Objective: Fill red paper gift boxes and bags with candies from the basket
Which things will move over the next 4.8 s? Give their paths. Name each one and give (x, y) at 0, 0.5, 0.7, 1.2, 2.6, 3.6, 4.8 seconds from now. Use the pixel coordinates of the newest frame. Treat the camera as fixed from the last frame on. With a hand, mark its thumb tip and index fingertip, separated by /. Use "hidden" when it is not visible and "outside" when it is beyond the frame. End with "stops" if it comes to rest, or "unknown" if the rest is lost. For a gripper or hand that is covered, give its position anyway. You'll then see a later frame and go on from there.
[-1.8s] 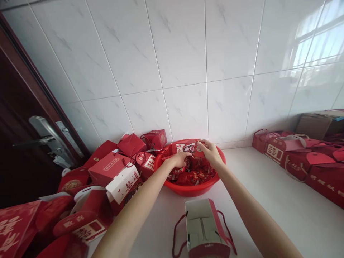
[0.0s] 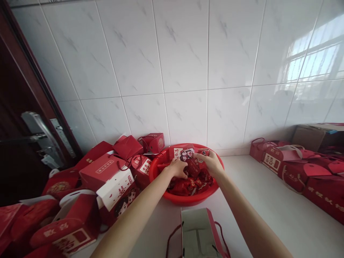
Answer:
left hand: (187, 179)/(186, 171) (189, 169)/(186, 169) (190, 159)/(186, 162) (188, 152)/(184, 157) (191, 151)/(192, 158) (187, 156)/(197, 148) (197, 187)/(201, 186)
right hand: (193, 153)/(197, 151) (193, 153)/(196, 152) (193, 152)/(198, 151) (193, 151)/(199, 151) (194, 152)/(198, 153) (198, 151)/(202, 151) (200, 149)/(204, 149)

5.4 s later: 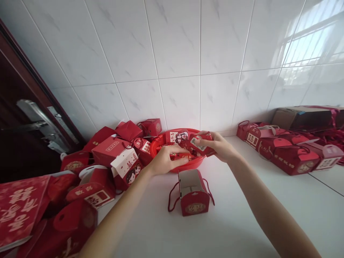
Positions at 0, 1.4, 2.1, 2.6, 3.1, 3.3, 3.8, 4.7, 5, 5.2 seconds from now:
red gift box with red cord handles: (192, 193) (191, 195) (197, 191) (198, 195) (199, 199) (200, 195) (197, 191) (199, 199) (207, 200) (216, 200)
left hand: (189, 159)/(191, 153) (174, 179)/(183, 174) (176, 182)/(185, 174) (179, 183)/(191, 172) (188, 185)/(189, 167) (189, 183)/(193, 177) (186, 185)/(192, 176) (181, 154)/(186, 151) (214, 156)/(216, 151) (225, 172)/(221, 155)
right hand: (194, 140)/(193, 140) (180, 165)/(179, 168) (207, 181)/(206, 177) (213, 190)/(214, 193) (209, 192)/(212, 190) (207, 184)/(210, 177) (208, 180)/(205, 177) (204, 166)/(205, 156) (198, 165)/(201, 157) (212, 166)/(213, 157)

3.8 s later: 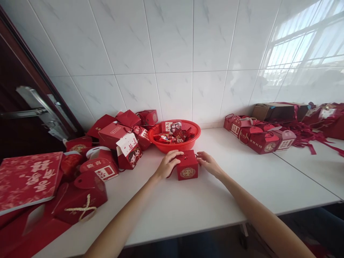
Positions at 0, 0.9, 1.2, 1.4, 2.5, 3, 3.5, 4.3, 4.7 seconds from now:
red gift box with red cord handles: (187, 166) (188, 161) (193, 160) (199, 161) (283, 151) (272, 150) stops
red gift box with tan rope handles: (81, 199) (81, 199) (81, 199) (81, 199) (81, 199) (81, 199) (81, 199) (168, 178) (171, 169)
left hand: (179, 160)/(184, 154) (175, 129)/(178, 129) (198, 129)/(201, 128) (205, 141)/(204, 132) (153, 169)/(154, 167) (142, 178)/(145, 175) (68, 188)/(55, 186) (158, 153)/(166, 153) (166, 149)/(170, 147)
right hand: (196, 157)/(194, 156) (192, 139)/(193, 134) (188, 140)/(190, 134) (198, 141)/(199, 135) (281, 132)/(288, 129) unknown

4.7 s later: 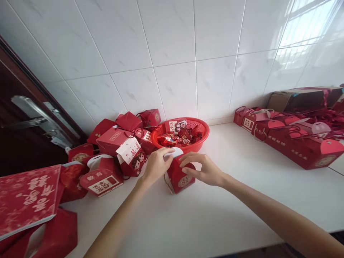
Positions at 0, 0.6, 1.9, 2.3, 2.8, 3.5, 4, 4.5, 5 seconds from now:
red gift box with tan rope handles: (180, 174) (172, 173) (181, 177) (182, 175) (181, 177) (182, 173) stops
left hand: (172, 154)/(176, 151) (170, 159)/(173, 152) (165, 169)/(171, 155) (166, 171)/(171, 155) (162, 183)/(170, 158) (165, 144)/(167, 143) (175, 140)/(179, 138) (176, 141)/(178, 143) (177, 139)/(186, 132)
right hand: (182, 169)/(181, 172) (175, 183)/(174, 188) (185, 184)/(190, 159) (186, 182)/(187, 155) (191, 175)/(191, 156) (194, 128)/(194, 129) (186, 126)/(186, 125) stops

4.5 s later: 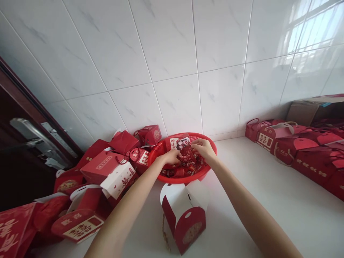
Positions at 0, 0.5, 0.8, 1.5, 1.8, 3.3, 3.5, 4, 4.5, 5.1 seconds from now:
left hand: (179, 163)/(181, 165) (180, 160)/(190, 151) (181, 158)/(186, 159) (182, 145)/(187, 137) (183, 160)/(190, 153) unknown
right hand: (191, 147)/(191, 146) (192, 146)/(193, 144) (195, 144)/(195, 141) (194, 143)/(196, 140) (196, 141)/(200, 139) stops

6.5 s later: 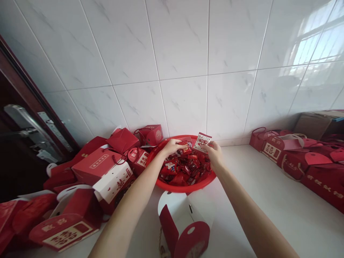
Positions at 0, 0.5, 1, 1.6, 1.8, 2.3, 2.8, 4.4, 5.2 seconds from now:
left hand: (188, 148)/(185, 148) (185, 148)/(184, 151) (186, 158)/(187, 161) (192, 167)/(194, 162) (192, 167)/(194, 162) (191, 165)/(191, 160) (191, 151)/(191, 145) (177, 166)/(178, 162) (185, 152)/(185, 147)

